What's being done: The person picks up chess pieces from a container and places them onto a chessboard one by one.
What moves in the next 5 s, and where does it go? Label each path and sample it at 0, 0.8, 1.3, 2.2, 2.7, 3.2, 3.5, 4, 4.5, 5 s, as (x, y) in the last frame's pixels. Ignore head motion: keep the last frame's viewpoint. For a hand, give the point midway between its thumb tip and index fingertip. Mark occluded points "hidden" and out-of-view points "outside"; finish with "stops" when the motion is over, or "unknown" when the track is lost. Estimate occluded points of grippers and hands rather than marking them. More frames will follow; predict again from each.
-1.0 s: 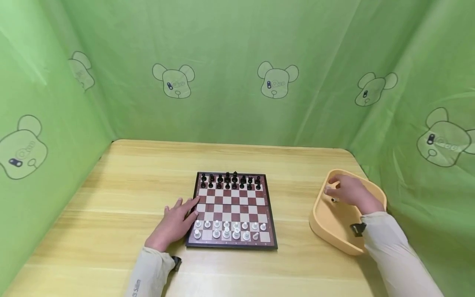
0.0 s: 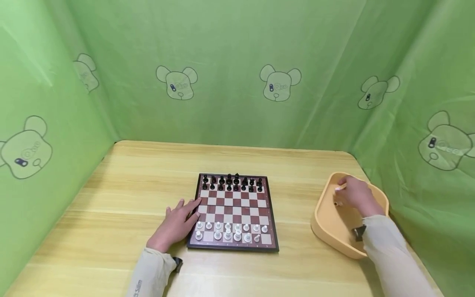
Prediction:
white chess rook: (340, 187) (324, 170) (316, 176) (297, 205) (279, 218) (272, 231) (269, 236) stops
right hand: (347, 187) (333, 171) (323, 177) (307, 208) (290, 218) (286, 233) (284, 237) (280, 238) (277, 237) (332, 181)

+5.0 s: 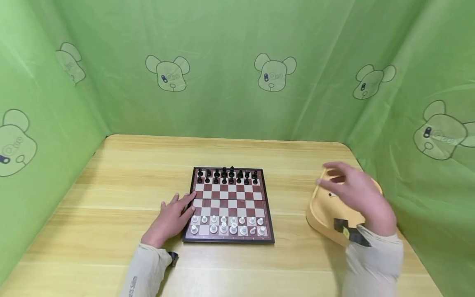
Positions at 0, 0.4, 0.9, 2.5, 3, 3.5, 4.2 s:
white chess knight: (332, 195) (332, 195) hidden (321, 195) (321, 197) (322, 198) hidden
right hand: (327, 174) (344, 176) (330, 193) (329, 197) (331, 199) (331, 194) (329, 199)

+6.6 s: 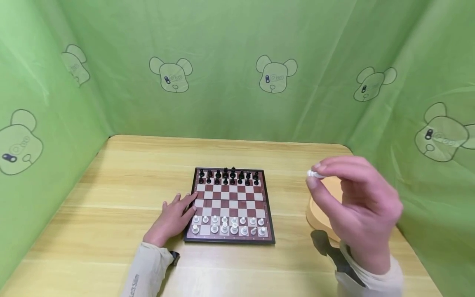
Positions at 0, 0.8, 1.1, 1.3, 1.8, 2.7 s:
white chess knight: (315, 174) (239, 174) (214, 181) (203, 193) (200, 210) (203, 227)
right hand: (326, 182) (255, 178) (225, 184) (215, 194) (209, 209) (211, 224)

